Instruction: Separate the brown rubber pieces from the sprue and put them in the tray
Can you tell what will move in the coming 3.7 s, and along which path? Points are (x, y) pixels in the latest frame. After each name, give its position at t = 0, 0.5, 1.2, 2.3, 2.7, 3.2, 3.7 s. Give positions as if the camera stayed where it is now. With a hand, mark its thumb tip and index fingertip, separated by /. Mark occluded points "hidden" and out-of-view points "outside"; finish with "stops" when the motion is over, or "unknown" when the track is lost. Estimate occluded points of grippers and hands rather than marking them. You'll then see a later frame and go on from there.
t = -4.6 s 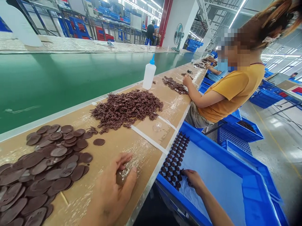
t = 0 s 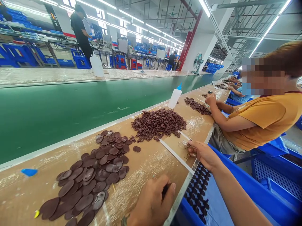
flat brown oval rubber disc: (165, 190) (165, 190) (165, 189) (166, 178) (166, 177) (165, 176) (161, 187)
small brown molded rubber figure: (187, 145) (187, 146) (187, 145) (190, 155) (191, 151) (197, 165) (187, 181)
left hand: (173, 185)/(168, 196) (172, 186)/(168, 195) (172, 185)/(169, 196) (165, 179)/(172, 177) (166, 180)/(173, 178) (167, 178)/(172, 177) (176, 183)/(178, 182)
right hand: (188, 142)/(188, 145) (188, 142)/(189, 146) (189, 141)/(188, 144) (189, 152)/(199, 159) (188, 150)/(198, 157) (198, 163)/(203, 174) (189, 178)/(189, 185)

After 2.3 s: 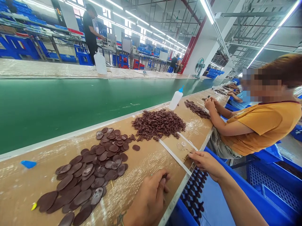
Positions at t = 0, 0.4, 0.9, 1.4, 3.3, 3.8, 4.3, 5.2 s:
flat brown oval rubber disc: (164, 178) (165, 177) (163, 175) (160, 185) hidden (156, 179) (156, 168) (157, 172)
small brown molded rubber figure: (188, 156) (190, 153) (195, 166) (186, 181) (173, 175) (168, 173) (161, 172) (161, 171)
left hand: (164, 179)/(170, 177) (165, 180)/(171, 178) (165, 177)/(170, 177) (175, 183)/(177, 182) unknown
right hand: (188, 154)/(197, 161) (187, 151)/(196, 159) (197, 164)/(201, 175) (188, 178)/(187, 185) (177, 176)/(171, 175) (172, 177)/(168, 173) (163, 173)/(160, 169) (162, 173)/(159, 167)

